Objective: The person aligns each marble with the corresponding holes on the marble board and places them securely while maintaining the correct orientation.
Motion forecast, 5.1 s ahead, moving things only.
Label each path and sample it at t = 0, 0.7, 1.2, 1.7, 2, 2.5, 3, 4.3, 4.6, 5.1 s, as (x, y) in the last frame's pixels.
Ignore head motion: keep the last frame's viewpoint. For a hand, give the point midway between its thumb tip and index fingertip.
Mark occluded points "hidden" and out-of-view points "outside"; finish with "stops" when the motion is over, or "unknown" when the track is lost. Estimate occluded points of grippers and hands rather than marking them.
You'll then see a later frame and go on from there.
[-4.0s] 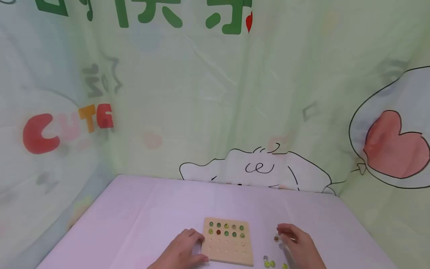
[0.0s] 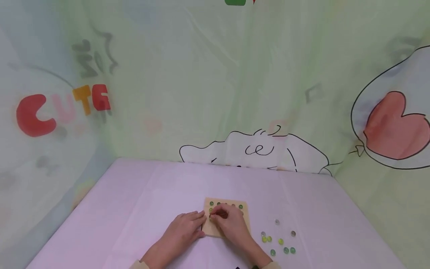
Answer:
clear glass marble: (277, 222) (277, 222) (277, 222) (277, 222) (277, 222) hidden hidden (276, 223) (276, 222) (268, 215)
right hand: (221, 213) (221, 215) (220, 214) (227, 204) (236, 204) (254, 204) (281, 204) (284, 219) (284, 219) (277, 210)

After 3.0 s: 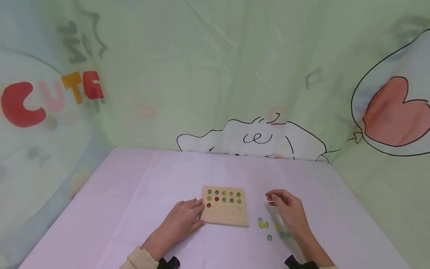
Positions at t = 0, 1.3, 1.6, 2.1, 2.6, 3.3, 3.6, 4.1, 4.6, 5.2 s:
clear glass marble: hidden (274, 211) (273, 210) (266, 204) (252, 200) (234, 201) (227, 202) (219, 203) (217, 204) (216, 206)
right hand: (279, 193) (282, 207) (281, 207) (275, 199) (262, 197) (243, 198) (237, 198) (230, 199) (227, 202) (226, 205)

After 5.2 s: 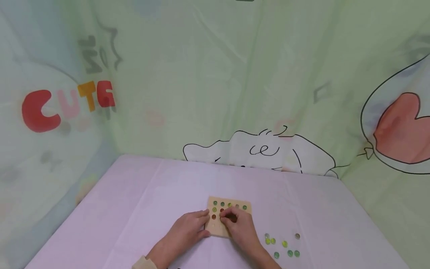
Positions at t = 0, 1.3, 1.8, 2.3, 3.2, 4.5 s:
right hand: (231, 216) (244, 205) (258, 208) (279, 209) (308, 226) (301, 229)

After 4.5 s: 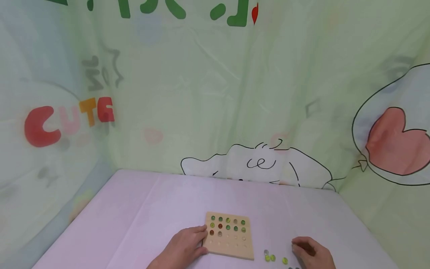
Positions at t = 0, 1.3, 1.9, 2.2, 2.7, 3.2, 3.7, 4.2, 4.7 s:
dark brownish glass marble: (294, 248) (271, 236) (259, 234) (254, 233) (247, 228) (238, 222) (231, 221) stops
wooden marble board: (228, 235) (228, 235) (228, 235) (228, 235) (229, 231) (230, 225) stops
left hand: (219, 242) (219, 241) (219, 242) (219, 241) (220, 236) (222, 231) stops
right hand: (300, 243) (281, 233) (269, 230) (264, 229) (257, 225) (247, 219) (241, 218) stops

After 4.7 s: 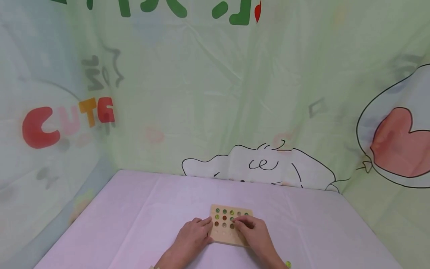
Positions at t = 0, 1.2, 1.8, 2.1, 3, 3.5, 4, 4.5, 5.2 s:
clear glass marble: (269, 256) (269, 256) (269, 256) (269, 256) (269, 256) (265, 256) (265, 251) (266, 243) (262, 232)
right hand: (243, 220) (271, 219) (279, 226) (282, 232) (275, 247) (272, 252) (272, 247) (274, 239) (271, 227)

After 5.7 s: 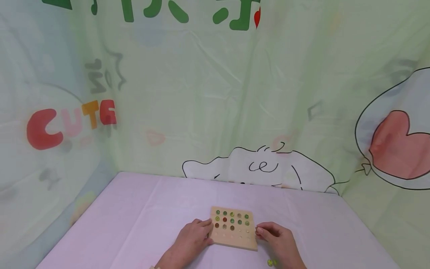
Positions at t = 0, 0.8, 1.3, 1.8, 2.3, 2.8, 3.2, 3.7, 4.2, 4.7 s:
clear glass marble: (257, 230) (248, 225) (243, 224) (240, 226) stops
right hand: (266, 225) (257, 221) (252, 220) (249, 222) (249, 224) (248, 224) (249, 222) (256, 219) (272, 222) (291, 232)

